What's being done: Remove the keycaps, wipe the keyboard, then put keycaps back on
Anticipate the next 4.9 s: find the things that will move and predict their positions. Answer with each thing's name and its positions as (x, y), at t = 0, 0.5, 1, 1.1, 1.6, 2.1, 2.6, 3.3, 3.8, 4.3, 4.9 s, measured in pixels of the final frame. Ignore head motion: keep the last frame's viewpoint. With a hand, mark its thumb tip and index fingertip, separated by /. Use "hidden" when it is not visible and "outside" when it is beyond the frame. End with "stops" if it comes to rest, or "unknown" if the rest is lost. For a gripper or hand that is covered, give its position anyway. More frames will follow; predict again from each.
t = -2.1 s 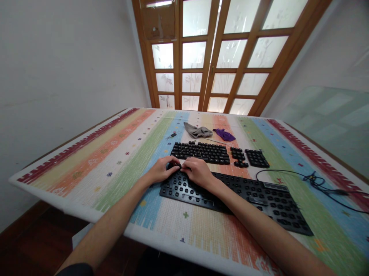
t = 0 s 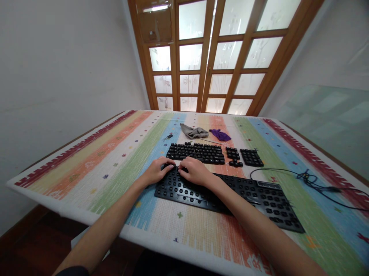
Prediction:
pair of black keycaps: (188, 143) (188, 143) (188, 143) (188, 143) (188, 143) (188, 143) (187, 143) (186, 142) (186, 142) (187, 150) (184, 165)
left hand: (172, 166)/(175, 165) (173, 168)/(176, 166) (173, 170)/(175, 172) (173, 170)/(174, 173) (176, 170)/(175, 172) (180, 172)/(181, 174) (180, 171)/(181, 173) (179, 170)/(180, 173) (179, 170)/(180, 172) (179, 168)/(183, 165) (181, 171)/(185, 167)
right hand: (181, 171)/(181, 172) (180, 169)/(177, 166) (179, 170)/(179, 170) (179, 170)/(178, 169) (181, 166)/(180, 166) (192, 145)/(190, 145) (189, 143)/(187, 143) (188, 143)/(186, 143) (188, 142)/(185, 141) (189, 153)/(186, 151) (187, 169)/(181, 166)

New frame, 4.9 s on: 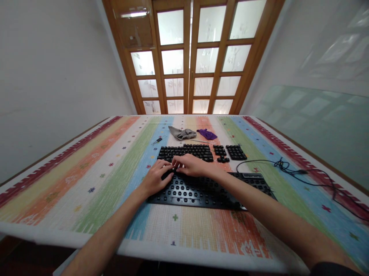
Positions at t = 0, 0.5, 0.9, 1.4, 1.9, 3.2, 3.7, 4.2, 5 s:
pair of black keycaps: (175, 167) (174, 168) (173, 171) (175, 171) (176, 172) (181, 172) stops
left hand: (172, 174)/(176, 169) (172, 173)/(176, 171) (172, 174)/(174, 176) (174, 175)/(175, 177) (176, 176)/(175, 178) (178, 175)/(183, 173) (179, 175)/(183, 176) (180, 175)/(181, 176) (180, 175)/(180, 178)

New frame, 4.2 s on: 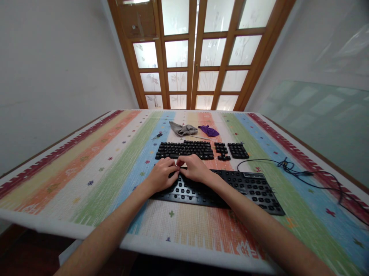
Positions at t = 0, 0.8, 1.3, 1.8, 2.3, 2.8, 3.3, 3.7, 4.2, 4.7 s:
left hand: (178, 171)/(179, 173) (179, 172)/(178, 174) (180, 175)/(181, 173) (185, 180)/(183, 168) stops
right hand: (181, 169)/(178, 168) (181, 169)/(177, 168) (186, 151)/(183, 152) (187, 141)/(188, 142) (187, 141)/(188, 142) (186, 141)/(186, 141) stops

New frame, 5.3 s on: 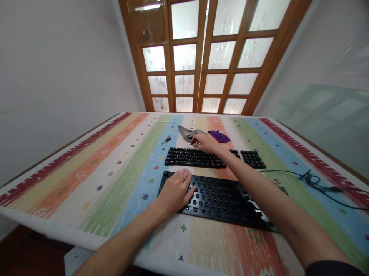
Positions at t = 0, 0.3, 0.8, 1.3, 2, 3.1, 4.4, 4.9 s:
pair of black keycaps: (194, 143) (196, 156) (200, 176) stops
left hand: (195, 187)/(194, 175) (196, 187)/(192, 174) (195, 185)/(194, 178) (197, 185)/(202, 180) (198, 186)/(203, 179) (198, 185)/(202, 181) (198, 180)/(200, 179) (197, 180)/(200, 177)
right hand: (194, 145)/(192, 144) (196, 159)/(194, 156) (200, 180)/(198, 177) (199, 178)/(196, 178) (199, 178)/(194, 175) (199, 178)/(195, 176) stops

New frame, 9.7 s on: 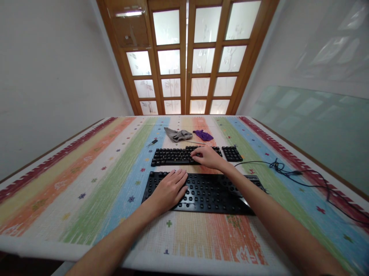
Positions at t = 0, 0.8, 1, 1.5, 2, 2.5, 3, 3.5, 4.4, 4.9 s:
pair of black keycaps: (189, 147) (187, 147) (188, 147) (187, 147) (187, 147) (183, 142) (185, 154) (190, 169) (190, 171) (191, 172)
left hand: (187, 188)/(191, 176) (188, 189)/(190, 177) (187, 188)/(190, 177) (188, 188)/(190, 176) (188, 189)/(190, 177) (188, 189)/(190, 177) (187, 188)/(190, 177) (188, 187)/(191, 178) (190, 180)/(189, 176) (191, 177)/(192, 176)
right hand: (194, 157)/(190, 159) (190, 147)/(189, 147) (189, 147)/(188, 148) (188, 147)/(187, 148) (188, 147)/(185, 148) (187, 144)/(182, 144) (188, 158)/(184, 157) (193, 171)/(188, 169) (194, 172)/(190, 174) (193, 172)/(190, 172)

